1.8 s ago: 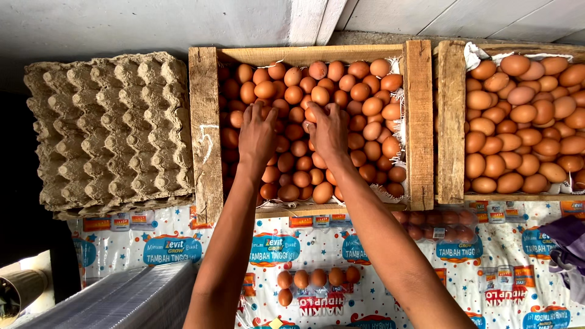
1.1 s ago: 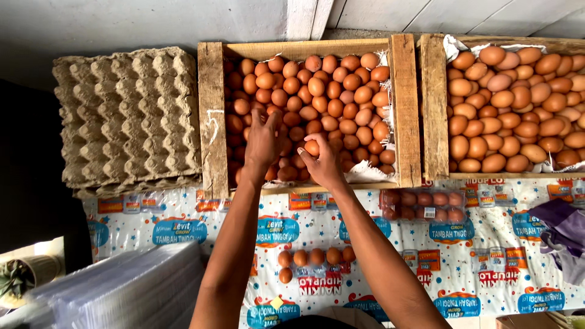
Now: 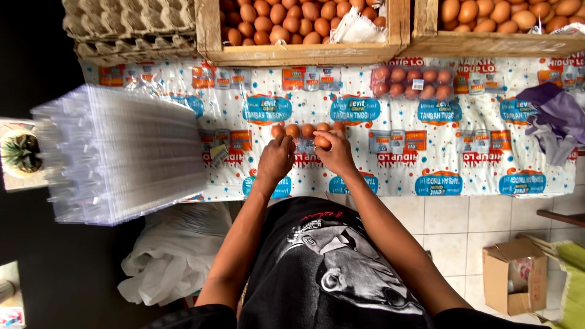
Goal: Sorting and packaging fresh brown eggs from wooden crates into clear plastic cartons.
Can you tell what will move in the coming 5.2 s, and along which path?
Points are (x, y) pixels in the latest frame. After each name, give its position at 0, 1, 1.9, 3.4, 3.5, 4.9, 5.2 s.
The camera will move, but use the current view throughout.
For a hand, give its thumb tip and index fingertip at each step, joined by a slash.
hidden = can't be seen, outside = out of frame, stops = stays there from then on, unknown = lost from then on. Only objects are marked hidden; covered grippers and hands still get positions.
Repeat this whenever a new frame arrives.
brown egg: (322, 142) (316, 151) (308, 146) (310, 144) (309, 145) (308, 127) (308, 127)
left hand: (293, 156)/(292, 141) (293, 150)/(297, 144) (293, 150)/(296, 144) (290, 144)/(291, 137) (290, 142)/(290, 137) (269, 5)/(266, 4) outside
right hand: (316, 147)/(315, 131) (313, 159)/(314, 142) (309, 152)/(306, 141) (306, 150)/(309, 142) (308, 143)/(310, 139) outside outside

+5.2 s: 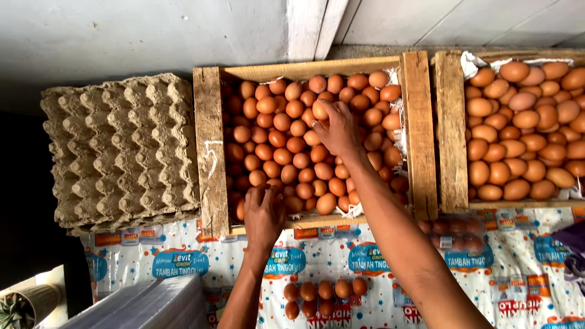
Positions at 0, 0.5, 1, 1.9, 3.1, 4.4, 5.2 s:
brown egg: (321, 110) (319, 108) (332, 150) (375, 320) (367, 322) (364, 315) (364, 315)
brown egg: (267, 105) (263, 98) (267, 104) outside (348, 321) stops
left hand: (279, 195)/(279, 190) (269, 127)/(272, 92) (274, 121)/(274, 100) outside (349, 325)/(352, 316) (342, 319)/(338, 306) (282, 328)/(290, 318)
right hand: (313, 123)/(318, 99) (311, 119)/(314, 96) (321, 153)/(326, 138) (361, 326)/(366, 304) outside/(367, 318) (373, 327)/(375, 310) (383, 307)/(374, 300)

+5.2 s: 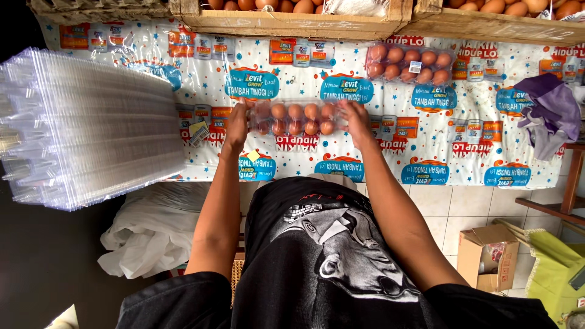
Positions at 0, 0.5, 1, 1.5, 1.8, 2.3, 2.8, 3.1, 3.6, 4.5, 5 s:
left hand: (247, 101)/(256, 102) (279, 145)/(276, 147) (322, 135)/(314, 135) (322, 133)/(308, 132) (321, 134)/(307, 131) (319, 133)/(306, 131) (304, 131)/(291, 132) (303, 130)/(288, 130) (290, 130)/(277, 131) (275, 132)/(262, 131) (273, 129)/(259, 128)
right hand: (344, 96)/(338, 101) (336, 118)/(333, 114) (346, 127)/(335, 119) (333, 118)/(340, 108) (333, 120)/(341, 108) (322, 126)/(335, 121) (318, 132)/(333, 121) (319, 131)/(335, 120) (301, 132)/(302, 134) (297, 136)/(300, 137) (286, 129)/(288, 133)

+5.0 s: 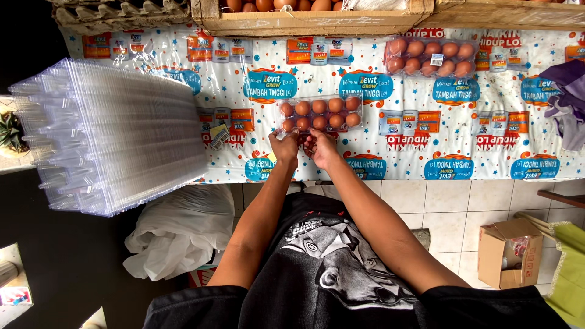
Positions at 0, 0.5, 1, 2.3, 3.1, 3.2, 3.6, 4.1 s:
small barcode sticker: hidden hidden hidden (217, 133) (272, 112) (286, 114) (318, 130) (329, 138)
left hand: (296, 130)/(280, 129) (276, 123)/(274, 117) (275, 119)/(271, 109) (221, 140)/(214, 137) (267, 123)/(259, 106) (280, 123)/(276, 106) (315, 135)/(313, 117) (326, 142)/(324, 133)
right hand: (308, 129)/(310, 133) (291, 131)/(294, 136) (290, 129)/(291, 135) (233, 147)/(232, 144) (280, 116)/(279, 106) (293, 122)/(291, 109) (324, 136)/(320, 124) (336, 145)/(330, 141)

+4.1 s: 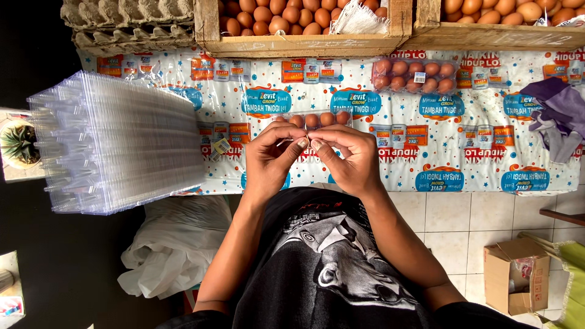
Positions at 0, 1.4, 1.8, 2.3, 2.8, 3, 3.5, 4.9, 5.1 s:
left hand: (306, 139)/(304, 131) (310, 151)/(305, 143) (311, 150)/(306, 143) (315, 148)/(310, 142) (317, 146)/(312, 140) (316, 144)/(309, 138) (317, 141)/(311, 138) stops

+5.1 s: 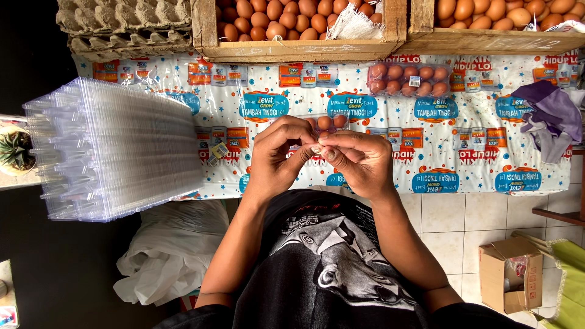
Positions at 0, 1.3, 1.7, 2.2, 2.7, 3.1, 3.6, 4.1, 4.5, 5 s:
small barcode sticker: (317, 145) (321, 142) (321, 142) (320, 139) (323, 127) (323, 126) (320, 122) (325, 134) (326, 132) (322, 134)
left hand: (321, 142)/(315, 140) (326, 137)/(317, 138) (326, 137)/(318, 138) (325, 136)/(318, 138) (327, 137)/(322, 135) (330, 142)/(328, 136) (321, 136)/(318, 129) (321, 139)/(319, 130) (322, 138)/(325, 133) (328, 147)/(326, 143)
right hand: (323, 151)/(322, 143) (326, 148)/(325, 141) (328, 147)/(325, 140) (324, 145)/(322, 138) (327, 144)/(329, 135) (331, 143)/(331, 127) (328, 141)/(328, 131) (326, 139)/(331, 128) (326, 136)/(332, 126) (328, 144)/(327, 139)

